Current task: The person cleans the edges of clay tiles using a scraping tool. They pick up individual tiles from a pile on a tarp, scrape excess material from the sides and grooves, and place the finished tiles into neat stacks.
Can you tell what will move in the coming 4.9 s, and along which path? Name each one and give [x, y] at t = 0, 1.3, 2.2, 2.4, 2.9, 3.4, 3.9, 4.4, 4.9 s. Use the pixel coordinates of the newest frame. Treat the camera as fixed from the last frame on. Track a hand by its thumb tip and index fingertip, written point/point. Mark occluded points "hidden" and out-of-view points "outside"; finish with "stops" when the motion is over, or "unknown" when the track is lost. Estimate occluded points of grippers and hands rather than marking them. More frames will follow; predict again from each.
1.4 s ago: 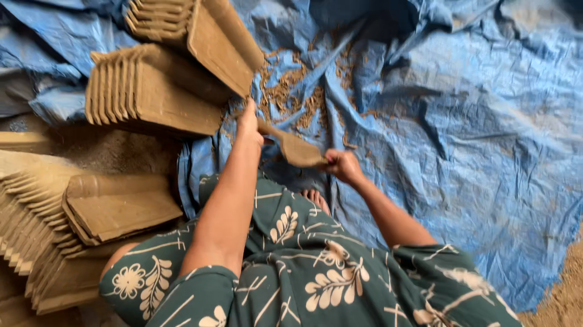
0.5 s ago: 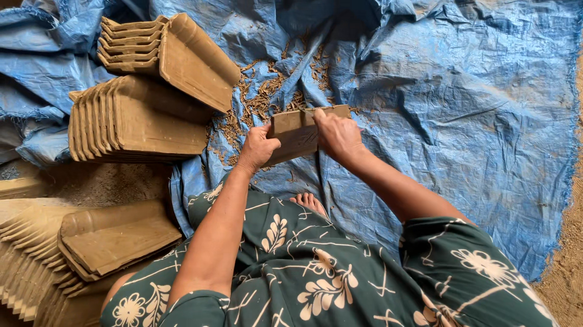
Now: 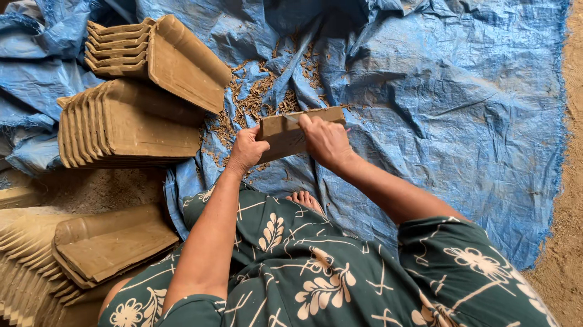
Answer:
brown clay roof tile: [295, 134] [288, 140] [282, 134] [276, 130] [264, 120] [289, 119] [300, 113] [302, 108] [312, 102]
scraping knife with pink handle: [297, 119] [308, 128] [328, 129] [331, 129] [263, 98] [301, 95] [311, 99] [335, 62] [332, 60]
left hand: [265, 146]/[274, 130] [273, 132]/[268, 129] [246, 121]/[242, 127] [235, 120]/[234, 127] [212, 129]/[206, 126] [280, 125]/[274, 117] [289, 124]/[284, 116] [292, 128]/[286, 119] [303, 127]/[298, 119]
right hand: [318, 126]/[314, 126] [294, 128]/[296, 127] [349, 142]/[350, 142] [323, 139]/[332, 134] [262, 109]/[266, 101] [300, 110]/[309, 99] [321, 101]/[324, 100] [337, 69]/[344, 76] [333, 67]/[338, 70]

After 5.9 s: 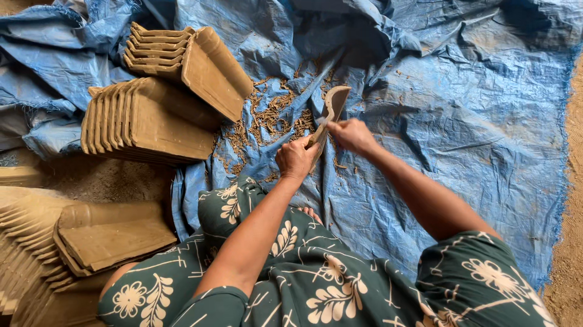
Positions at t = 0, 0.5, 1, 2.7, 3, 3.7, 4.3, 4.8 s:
brown clay roof tile: [326, 123] [310, 135] [314, 110] [207, 64] [221, 75] stops
brown clay roof tile: [116, 234] [116, 234] [116, 234] [116, 234] [116, 234] [128, 194] [175, 172] [274, 154]
scraping knife with pink handle: [326, 124] [351, 141] [403, 88] [212, 46] [244, 83] [195, 172] [171, 132] [279, 125]
left hand: [320, 143]/[313, 137] [302, 137]/[297, 133] [254, 110]/[248, 108] [213, 93]/[206, 73] [111, 155]/[79, 164] [122, 216]/[116, 218] [127, 182]/[136, 159] [253, 157]/[255, 140]
right hand: [326, 121]/[333, 140] [331, 150]/[338, 154] [367, 93]/[378, 103] [215, 57]/[208, 32] [240, 73]/[233, 51] [182, 165]/[173, 152] [174, 141]/[179, 133] [279, 129]/[284, 125]

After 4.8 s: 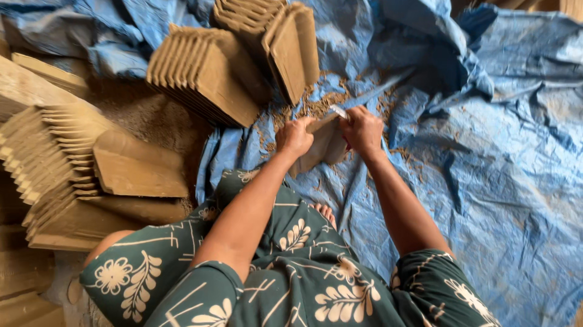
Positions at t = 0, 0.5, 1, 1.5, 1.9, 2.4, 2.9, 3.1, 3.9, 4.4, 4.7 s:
brown clay roof tile: [322, 141] [338, 125] [350, 126] [351, 126] [350, 135] [353, 134] [355, 126] [355, 131] stops
scraping knife with pink handle: [342, 114] [345, 144] [337, 130] [345, 126] [360, 121] [363, 115] [391, 109] [381, 112] [338, 138] [349, 118] [398, 108]
left hand: [308, 135]/[315, 120] [321, 132]/[325, 111] [334, 137]/[334, 117] [339, 136]/[341, 114] [341, 136]/[342, 115] [348, 141]/[348, 118] [348, 134]/[345, 113] [351, 135]/[348, 115] [337, 126]/[336, 109] [344, 130]/[340, 113] [342, 129]/[338, 112]
right hand: [341, 118]/[347, 116] [348, 127]/[348, 127] [335, 145]/[340, 128] [354, 132]/[356, 134] [376, 129]/[374, 127] [386, 121]/[386, 122] [392, 113]/[393, 118] [384, 108]/[373, 120] [339, 131]/[341, 153] [358, 128]/[360, 128] [402, 120]/[401, 119]

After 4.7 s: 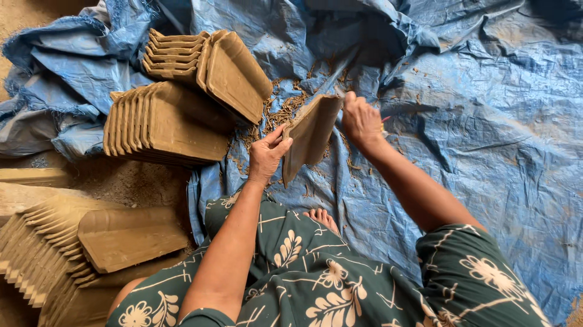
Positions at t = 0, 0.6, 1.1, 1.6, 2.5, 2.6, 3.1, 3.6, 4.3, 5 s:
brown clay roof tile: [311, 133] [314, 129] [319, 127] [292, 146] [299, 152] [299, 155] [293, 152] [299, 152] [280, 151] [283, 151]
scraping knife with pink handle: [344, 96] [332, 97] [356, 79] [363, 128] [336, 125] [325, 134] [309, 144] [363, 160] [313, 143] [328, 153]
left hand: [293, 139]/[284, 123] [300, 139]/[290, 124] [307, 133]/[296, 119] [273, 145]/[276, 128] [287, 144]/[290, 140] [287, 144]/[289, 141] [304, 142]/[293, 136] [286, 145]/[288, 142] [255, 143]/[267, 138] [246, 143]/[259, 137]
right hand: [352, 107]/[351, 106] [341, 106]/[341, 105] [358, 89]/[358, 91] [352, 143]/[356, 142] [340, 136]/[340, 137] [337, 137]/[338, 138] [318, 156]/[316, 155] [359, 165]/[366, 165] [319, 154]/[321, 154] [333, 165]/[336, 164]

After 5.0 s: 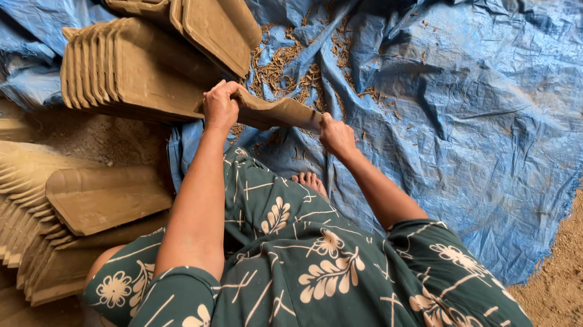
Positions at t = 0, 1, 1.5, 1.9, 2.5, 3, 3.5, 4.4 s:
brown clay roof tile: [271, 113] [267, 115] [281, 122] [281, 134] [310, 115] [316, 115] stops
scraping knife with pink handle: [321, 116] [300, 106] [342, 129] [324, 148] [319, 129] [313, 103] [345, 97] [353, 105]
left hand: [231, 101]/[245, 95] [233, 102]/[249, 96] [242, 105]/[255, 94] [258, 111]/[242, 112] [291, 126]/[300, 115] [292, 122]/[305, 113] [294, 123]/[305, 113] [287, 122]/[300, 109]
right hand: [325, 129]/[328, 128] [305, 116]/[306, 119] [337, 130]/[338, 134] [318, 152]/[319, 155] [325, 106]/[326, 104] [336, 118]/[329, 112] [353, 115]/[346, 109] [362, 95]/[353, 107]

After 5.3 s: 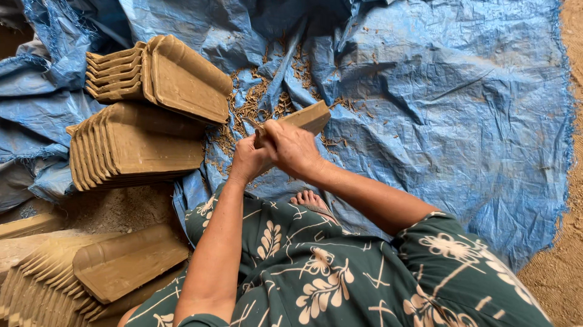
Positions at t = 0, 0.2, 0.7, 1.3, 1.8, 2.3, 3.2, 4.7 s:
brown clay roof tile: [293, 130] [286, 136] [288, 136] [292, 129] [276, 136] [271, 134] [255, 108] [266, 90]
scraping knife with pink handle: [258, 127] [298, 115] [317, 114] [260, 155] [328, 101] [328, 109] [267, 82] [282, 50]
left hand: [265, 152]/[271, 145] [262, 153]/[271, 138] [261, 152]/[270, 138] [266, 149]/[272, 141] [242, 158]/[247, 143] [239, 155]/[241, 140] [245, 121]/[231, 103] [260, 104]/[252, 95]
right hand: [267, 140]/[271, 140] [308, 126]/[303, 123] [328, 119]/[324, 118] [262, 146]/[276, 166] [334, 117]/[335, 116] [327, 124]/[330, 120] [239, 103]/[237, 100] [294, 52]/[294, 53]

